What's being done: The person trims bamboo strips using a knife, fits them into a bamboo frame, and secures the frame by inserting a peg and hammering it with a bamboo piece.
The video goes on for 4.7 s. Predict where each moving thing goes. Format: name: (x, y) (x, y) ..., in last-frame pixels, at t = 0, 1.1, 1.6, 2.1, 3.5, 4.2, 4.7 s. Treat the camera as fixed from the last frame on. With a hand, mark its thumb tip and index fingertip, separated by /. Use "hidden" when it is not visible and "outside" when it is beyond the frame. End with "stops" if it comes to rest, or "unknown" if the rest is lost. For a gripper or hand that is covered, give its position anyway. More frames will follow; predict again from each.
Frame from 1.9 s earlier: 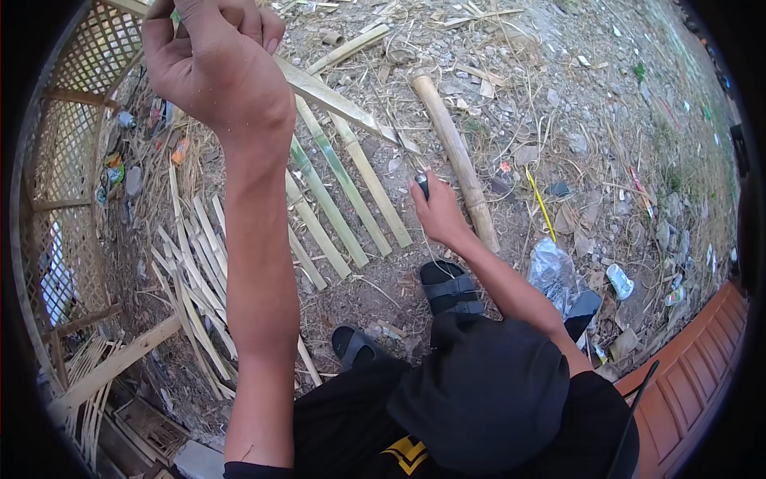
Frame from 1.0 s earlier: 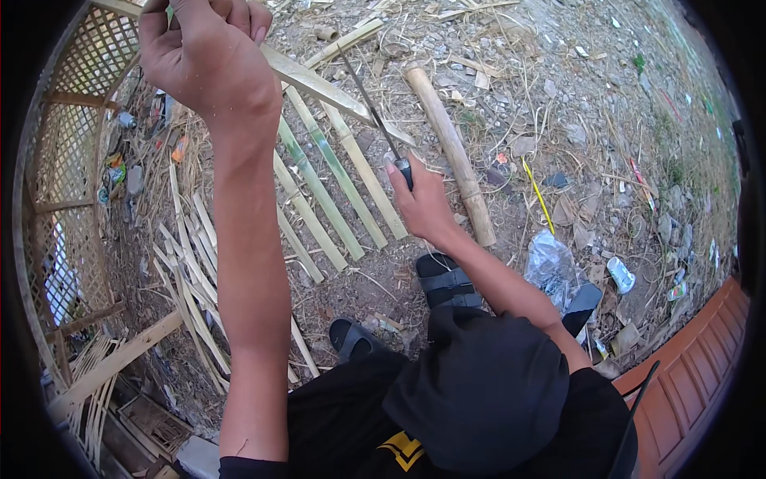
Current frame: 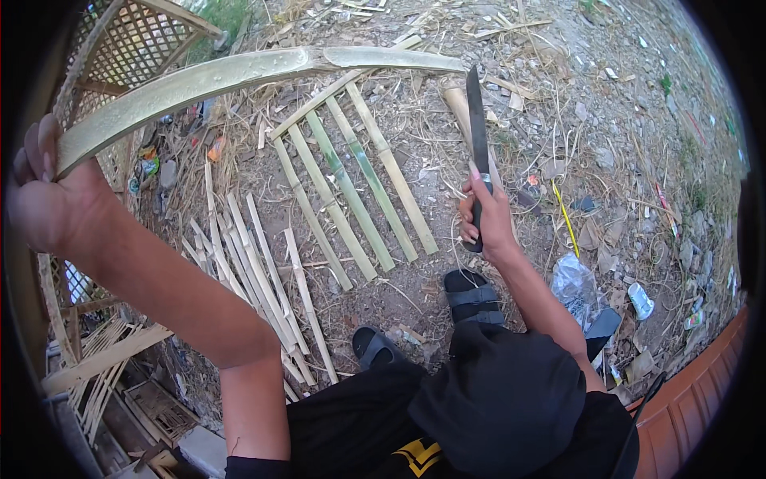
long knife with black handle: (479, 150) (434, 122) (354, 192) (359, 200) (371, 196) (525, 58) (350, 212)
pale flat bamboo strip: (269, 66) (376, 202) (363, 211) (362, 209) (356, 224) (314, 244) (353, 227)
right hand: (475, 175)/(461, 191) (424, 138)/(429, 153) (393, 216)/(409, 214) (406, 201)/(414, 200) (420, 198)/(428, 195) (534, 103)/(543, 110) (397, 226)/(410, 225)

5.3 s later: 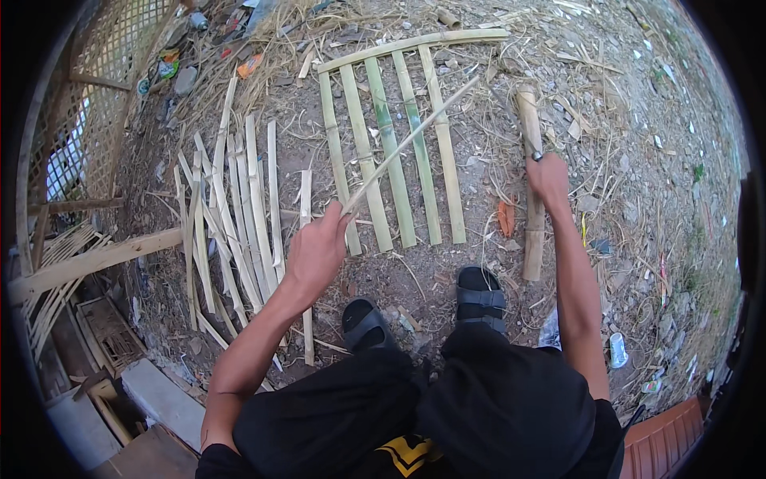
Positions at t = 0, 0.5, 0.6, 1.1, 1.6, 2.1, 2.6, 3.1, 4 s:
long knife with black handle: (527, 129) (389, 175) (384, 176) (458, 118) (397, 179) (531, 131) (383, 173) (525, 125) (388, 183)
pale flat bamboo strip: (371, 182) (388, 184) (387, 186) (391, 198) (391, 181) (416, 224) (396, 205) (390, 214) (389, 211)
left hand: (344, 218)/(337, 217) (383, 210)/(365, 218) (381, 211)/(364, 223) (379, 238)/(366, 246) (383, 218)/(361, 223) (398, 265)/(382, 270) (397, 225)/(389, 251) (377, 251)/(370, 281) (392, 248)/(382, 234)
right hand: (531, 159)/(538, 170) (437, 205)/(444, 209) (436, 203)/(446, 211) (486, 160)/(490, 164) (450, 200)/(457, 205) (539, 162)/(545, 175) (433, 207)/(441, 212) (521, 147)/(526, 152) (438, 206)/(445, 205)

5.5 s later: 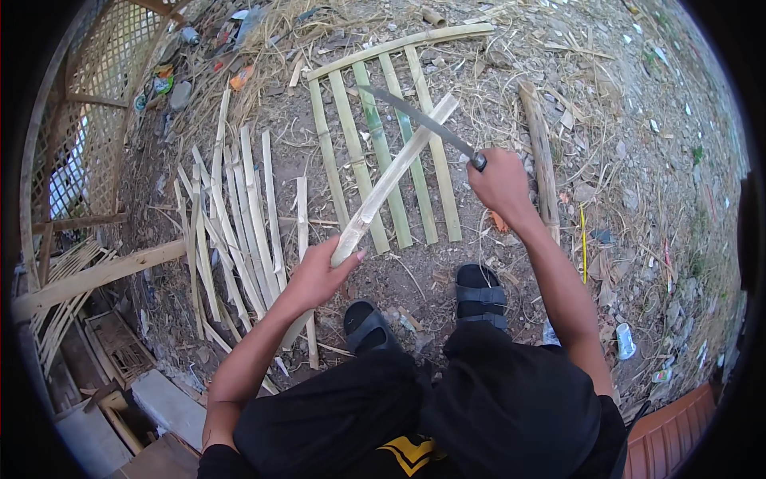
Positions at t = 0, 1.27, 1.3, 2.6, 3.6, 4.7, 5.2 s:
long knife with black handle: (429, 125) (365, 202) (366, 202) (462, 135) (365, 193) (358, 213) (496, 100)
pale flat bamboo strip: (371, 210) (376, 211) (376, 212) (427, 186) (381, 144) (413, 153) (408, 176)
left hand: (362, 256)/(353, 251) (380, 244)/(372, 237) (380, 244)/(373, 236) (408, 270)/(405, 270) (393, 233)/(372, 223) (390, 239)/(389, 227) (386, 282)/(373, 278)
right hand: (476, 161)/(483, 171) (419, 224)/(425, 228) (420, 225)/(425, 228) (427, 164)/(443, 182) (418, 202)/(424, 197) (415, 221)/(420, 218) (510, 141)/(517, 145)

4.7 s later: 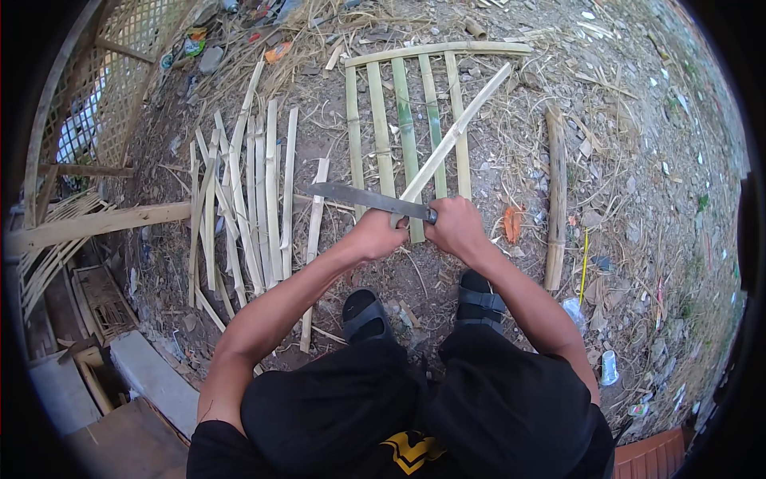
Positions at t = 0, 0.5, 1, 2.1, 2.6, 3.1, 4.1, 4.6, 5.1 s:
long knife with black handle: (377, 201) (523, 118) (425, 165) (496, 111) (468, 49) (456, 57) (543, 116) (535, 140) (540, 144)
pale flat bamboo strip: (440, 153) (434, 173) (424, 168) (430, 134) (458, 92) (487, 63) (546, 59) stops
left hand: (404, 232)/(404, 220) (397, 271)/(385, 265) (398, 268)/(380, 258) (414, 268)/(394, 260) (437, 249)/(428, 210) outside outside outside outside
right hand: (431, 218)/(436, 217) (530, 159)/(536, 164) (465, 203)/(471, 211) (462, 124)/(456, 136) (438, 117)/(461, 136) (481, 109)/(493, 107) (529, 142)/(530, 161) (522, 159)/(528, 176) (526, 150)/(528, 177)

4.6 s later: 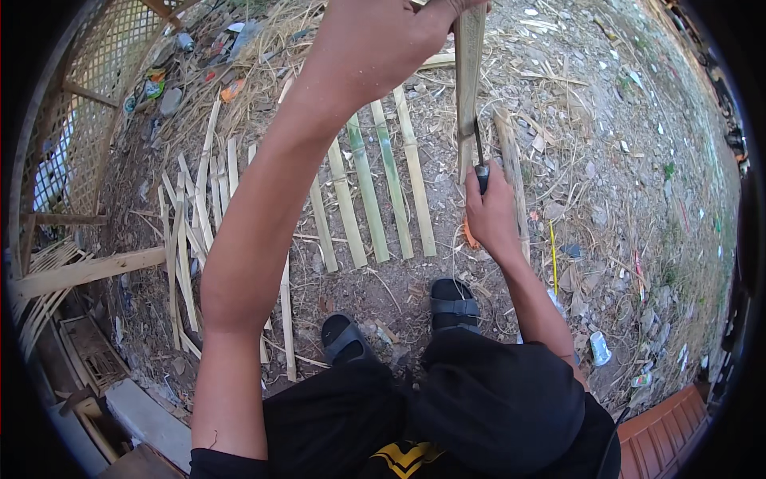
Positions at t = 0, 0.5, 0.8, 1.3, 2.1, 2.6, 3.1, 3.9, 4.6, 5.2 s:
long knife with black handle: (479, 146) (483, 149) (486, 146) (504, 113) (506, 114) (474, 146) (472, 156) (486, 161) (480, 159) (474, 171)
pale flat bamboo strip: (468, 78) (470, 73) (469, 73) (467, 79) (451, 75) (442, 80) (449, 81) (456, 75) (454, 76) (455, 85)
left hand: outside outside outside outside outside outside (464, 9)/outside outside outside outside
right hand: (468, 166)/(477, 181) (470, 158)/(476, 183) (481, 148)/(485, 178) (481, 131)/(486, 157) (487, 149)/(485, 170) (466, 166)/(471, 188) (461, 161)/(465, 179) (482, 176)/(486, 195) (488, 173)/(485, 186) (470, 202)/(478, 205)

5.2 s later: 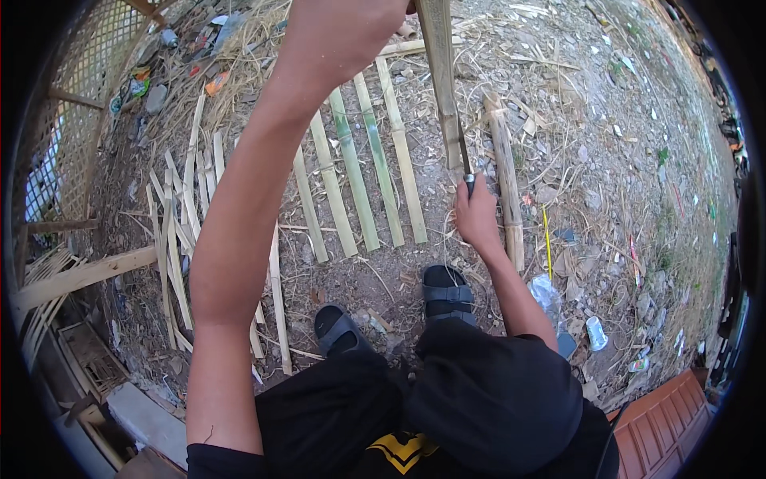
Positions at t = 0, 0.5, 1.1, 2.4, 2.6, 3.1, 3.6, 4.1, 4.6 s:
long knife with black handle: (464, 156) (466, 176) (466, 203) (444, 130) (463, 175) (467, 163) (495, 155) (483, 145) (464, 156)
pale flat bamboo strip: (440, 66) (450, 72) (435, 73) (428, 85) (440, 74) (372, 49) outside (319, 156) (348, 174)
right hand: (461, 187)/(469, 190) (462, 193)/(474, 192) (461, 208)/(472, 207) (446, 177)/(457, 180) (462, 204)/(469, 205) (469, 202)/(479, 205) (486, 184)/(496, 191) (472, 128)/(463, 143) (443, 142)/(442, 157)

